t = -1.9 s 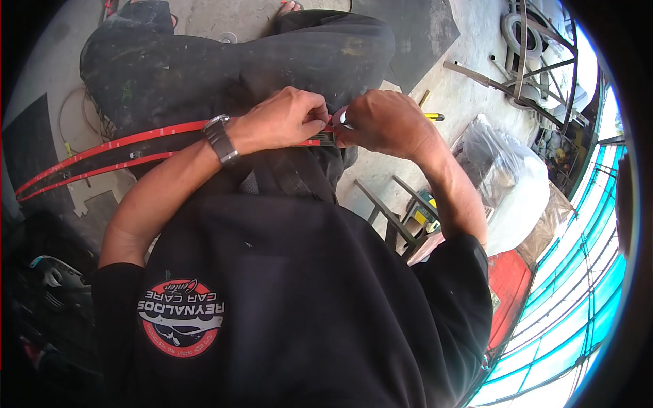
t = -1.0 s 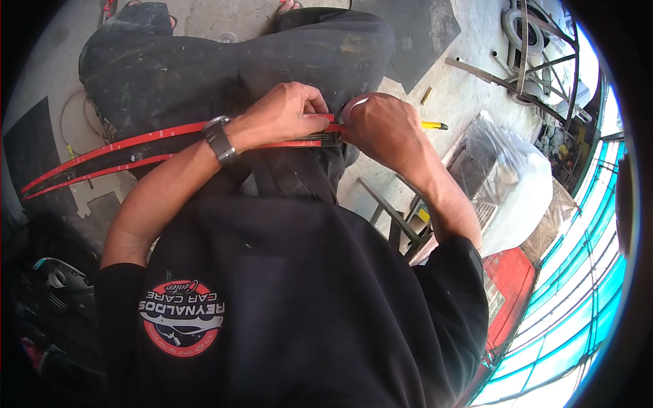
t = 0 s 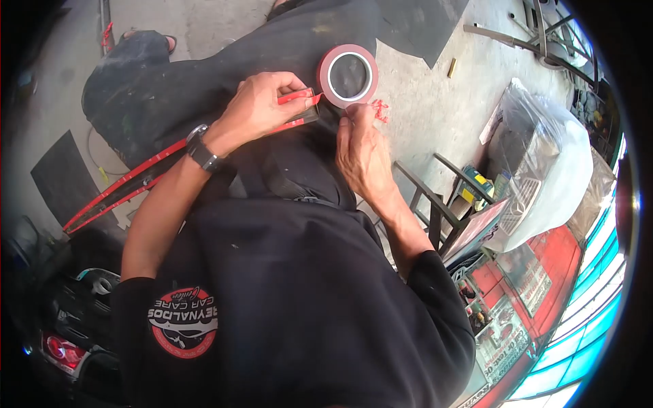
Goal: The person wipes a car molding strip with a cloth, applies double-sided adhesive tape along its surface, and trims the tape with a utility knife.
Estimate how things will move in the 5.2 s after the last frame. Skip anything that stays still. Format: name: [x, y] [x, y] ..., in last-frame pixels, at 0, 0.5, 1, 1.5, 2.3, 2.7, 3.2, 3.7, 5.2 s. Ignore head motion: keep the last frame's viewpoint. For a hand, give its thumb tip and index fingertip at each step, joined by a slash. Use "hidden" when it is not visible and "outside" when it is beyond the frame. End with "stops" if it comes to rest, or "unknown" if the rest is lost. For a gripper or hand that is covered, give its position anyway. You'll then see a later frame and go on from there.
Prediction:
long black molding strip with red tape edges: [173, 161] [173, 159] [173, 159] [172, 160] [165, 162] [262, 117] [236, 134] [142, 184] [286, 77]
roll of red double-sided tape: [348, 76] [348, 76] [348, 76] [348, 76] [413, 126] hidden hidden hidden hidden
yellow utility knife: hidden hidden hidden [321, 115] hidden hidden hidden [326, 99] [332, 106]
left hand: [309, 98]/[301, 94] [308, 98]/[302, 93] [306, 99]/[300, 96] [308, 96]/[302, 93] [311, 98]/[303, 95] [316, 81]/[300, 83] [316, 87]/[302, 97] [294, 120]/[267, 120] [266, 73]/[270, 104]
right hand: [344, 121]/[348, 114] [329, 120]/[335, 120] [319, 116]/[326, 116] [322, 134]/[329, 134] [396, 143]/[401, 142] [326, 223]/[327, 216] [367, 162]/[370, 158] [328, 93]/[332, 72] outside

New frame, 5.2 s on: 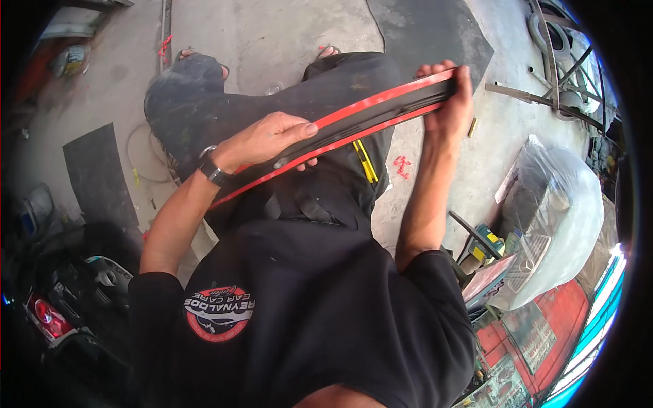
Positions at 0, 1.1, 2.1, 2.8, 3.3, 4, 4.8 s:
long black molding strip with red tape edges: [332, 131] [327, 128] [367, 92] [367, 82] [355, 44] [335, 15] [334, 31]
left hand: [319, 125]/[316, 150] [286, 144]/[292, 163] [267, 156]/[273, 156] [228, 174]/[237, 170] [192, 184]/[201, 183] [152, 191]/[161, 187] [110, 137]/[117, 128]
right hand: [466, 69]/[443, 63] [489, 23]/[450, 3] [521, 12]/outside [506, 12]/outside [457, 9]/outside outside [255, 78]/[239, 81]

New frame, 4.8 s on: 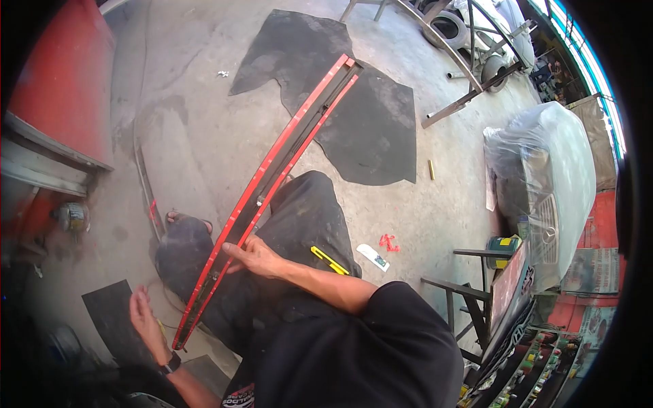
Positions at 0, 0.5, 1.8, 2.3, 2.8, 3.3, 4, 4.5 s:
long black molding strip with red tape edges: [261, 186] [231, 234] [188, 207] [135, 228] [178, 198] [172, 185] [118, 223] [68, 223]
right hand: [224, 241]/[216, 244] [254, 204]/[247, 211] [278, 156]/[264, 146] [296, 159]/[280, 153] [299, 153]/[284, 147] [304, 149]/[289, 146] [254, 144]/[235, 149] [224, 156]/[214, 173]

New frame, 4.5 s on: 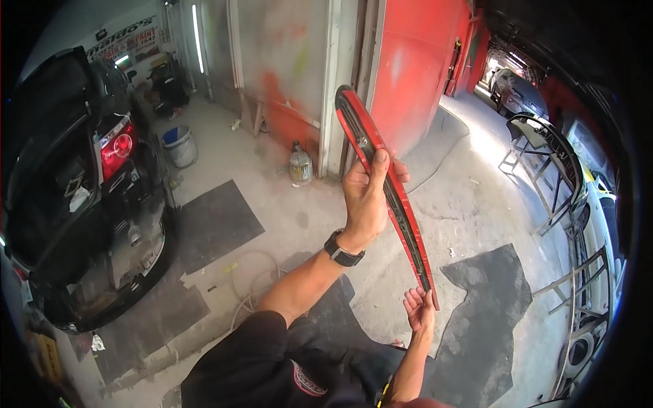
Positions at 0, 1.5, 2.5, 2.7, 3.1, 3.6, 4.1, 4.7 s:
long black molding strip with red tape edges: [400, 212] [356, 358] [342, 330] [346, 332] [346, 338] stops
roll of red double-sided tape: hidden outside outside outside [420, 379] [418, 381] stops
left hand: [379, 152]/[394, 156] [382, 369]/[368, 368] [384, 371]/[389, 362] [385, 367]/[393, 357] [381, 374]/[391, 365] stops
right hand: [432, 290]/[419, 289] outside outside outside [404, 380]/[413, 376] [399, 377]/[405, 377] [399, 376]/[404, 377] [394, 380]/[399, 375]

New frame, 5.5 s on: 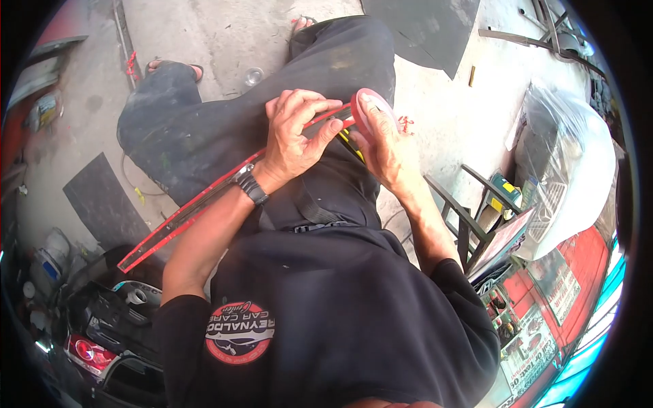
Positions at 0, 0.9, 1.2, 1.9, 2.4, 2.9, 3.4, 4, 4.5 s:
long black molding strip with red tape edges: [225, 187] [223, 190] [224, 189] [226, 191] [225, 190] [231, 185] [230, 189] [226, 188] [210, 199]
roll of red double-sided tape: [373, 114] [369, 119] [388, 120] [413, 119] [408, 122] [409, 125] [407, 133] [409, 127] [387, 127]
left hand: [343, 123]/[336, 105] [337, 124]/[333, 119] [337, 128]/[332, 123] [347, 141]/[342, 125] [348, 141]/[343, 129] [357, 131]/[343, 130] [352, 131]/[341, 130] [358, 126]/[346, 124] [360, 123]/[344, 125]
right hand: [351, 134]/[359, 94] [344, 151]/[354, 107] [352, 137]/[361, 109] [375, 125]/[375, 120] [369, 124]/[374, 122] [370, 128]/[376, 124] [370, 132]/[396, 105] [366, 128]/[381, 118] [352, 167]/[363, 162]

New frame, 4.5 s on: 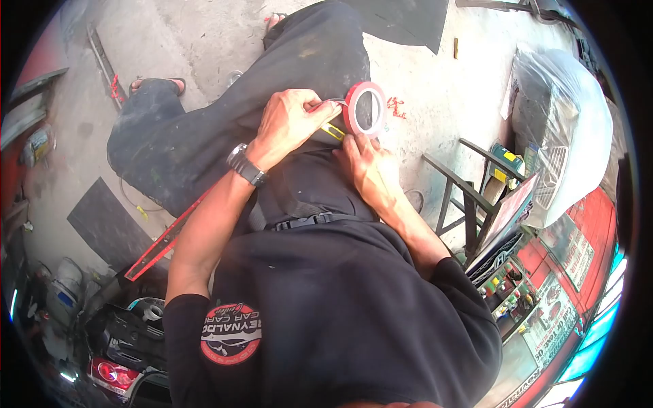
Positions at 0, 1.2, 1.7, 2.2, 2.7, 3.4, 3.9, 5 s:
long black molding strip with red tape edges: [199, 204] [212, 188] [213, 187] [213, 187] [210, 189] [211, 189] [214, 188] [208, 190]
roll of red double-sided tape: [365, 110] [365, 110] [365, 110] [361, 102] [361, 102] [359, 104] [360, 104] [389, 161]
yellow utility knife: [337, 134] [346, 142] [360, 130] [356, 118] [347, 118] [344, 117] [346, 119] [384, 177]
left hand: [337, 106]/[323, 111] [333, 102]/[318, 105] [331, 102]/[318, 105] [329, 103]/[319, 109] [329, 106]/[318, 111] [328, 108]/[320, 110] [327, 110]/[320, 111] [330, 104]/[312, 118]
right hand: [338, 152]/[348, 145] [363, 153]/[365, 143] [370, 144]/[365, 124] [368, 134]/[364, 112] [368, 142]/[356, 112] [363, 139]/[356, 113] [362, 143]/[356, 118] [380, 179]/[386, 175]

